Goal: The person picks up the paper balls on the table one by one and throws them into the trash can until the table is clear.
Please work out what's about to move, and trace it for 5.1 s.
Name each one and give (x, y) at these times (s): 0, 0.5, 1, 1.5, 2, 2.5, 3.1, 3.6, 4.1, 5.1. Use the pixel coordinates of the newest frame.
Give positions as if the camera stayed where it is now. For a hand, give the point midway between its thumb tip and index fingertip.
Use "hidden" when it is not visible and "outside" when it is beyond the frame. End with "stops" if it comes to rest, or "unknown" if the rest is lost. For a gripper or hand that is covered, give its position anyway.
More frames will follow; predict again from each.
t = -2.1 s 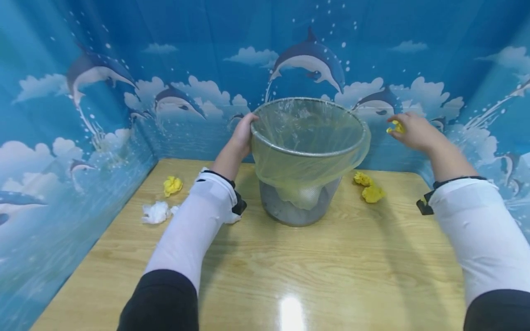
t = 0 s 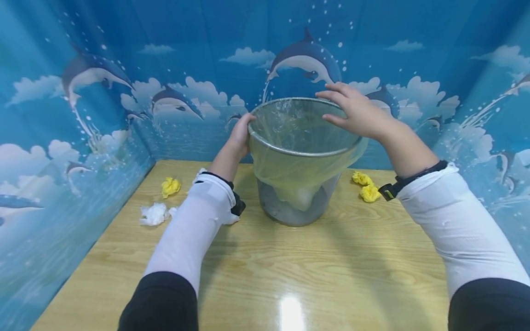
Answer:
right hand: (319, 106) (332, 100) (354, 95) (383, 101) (384, 122) (371, 146) (361, 168) (359, 178) (358, 184) (362, 188)

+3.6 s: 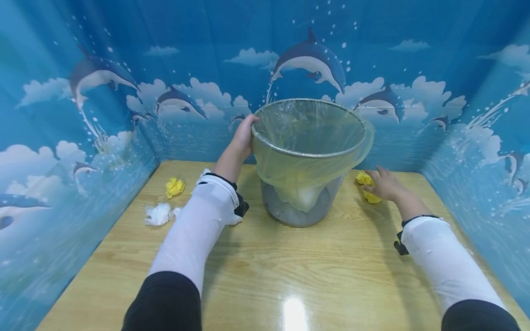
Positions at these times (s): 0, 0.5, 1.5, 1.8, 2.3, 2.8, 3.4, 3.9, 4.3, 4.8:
crumpled yellow paper ball: (373, 196) (369, 192) (370, 192) (372, 194) (373, 194) (375, 193) (376, 186) (383, 170) (390, 145) (397, 119)
right hand: (363, 179) (362, 185) (366, 189) (368, 193) (369, 196) (369, 195) (371, 188) (376, 172) (382, 144) (387, 116)

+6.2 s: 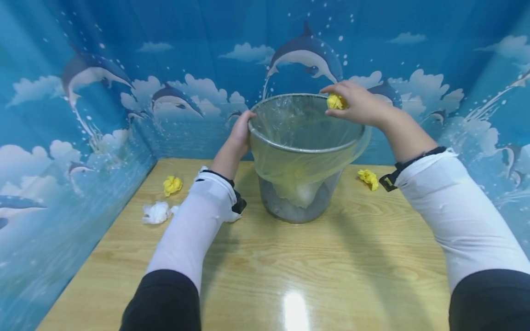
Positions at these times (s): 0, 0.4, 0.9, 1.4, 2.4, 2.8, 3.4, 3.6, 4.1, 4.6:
right hand: (320, 100) (314, 103) (319, 103) (338, 94) (381, 104) (375, 124) (363, 152) (358, 162) (355, 173) (356, 178)

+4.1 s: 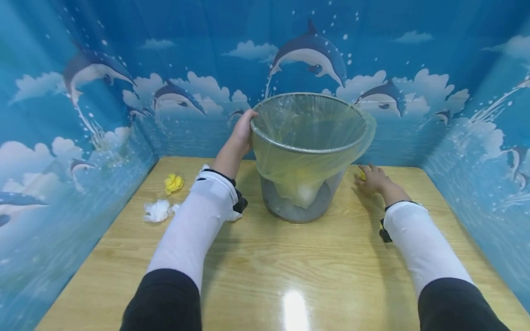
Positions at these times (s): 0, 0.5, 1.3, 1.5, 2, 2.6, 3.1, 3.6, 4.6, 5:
crumpled yellow paper ball: (364, 177) (365, 180) (364, 182) (364, 183) (366, 184) (369, 181) (380, 172) (388, 153) (392, 91) (371, 82)
right hand: (357, 174) (358, 179) (360, 184) (360, 185) (362, 185) (365, 182) (376, 175) (382, 156) (383, 92) (357, 80)

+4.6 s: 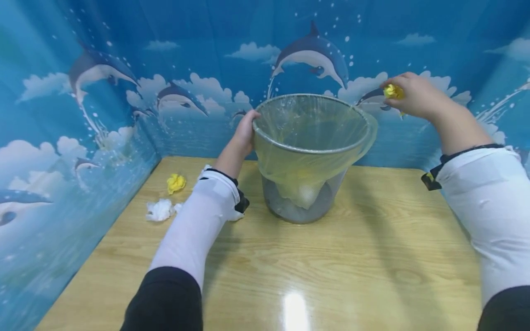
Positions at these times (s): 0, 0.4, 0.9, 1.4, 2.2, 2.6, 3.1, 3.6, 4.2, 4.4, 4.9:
crumpled yellow paper ball: (393, 92) (371, 83) (345, 91) (334, 99) hidden hidden hidden hidden hidden hidden hidden
right hand: (384, 93) (358, 81) (331, 90) (319, 100) unknown

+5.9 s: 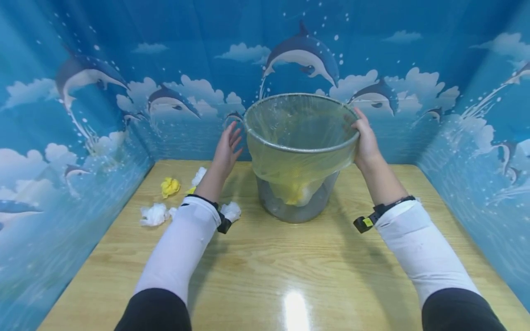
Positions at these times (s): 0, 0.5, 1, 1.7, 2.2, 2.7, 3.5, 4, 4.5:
left hand: (232, 124) (229, 153) (233, 180) (238, 202) (243, 210) (244, 213) (241, 215) (240, 214) (237, 207)

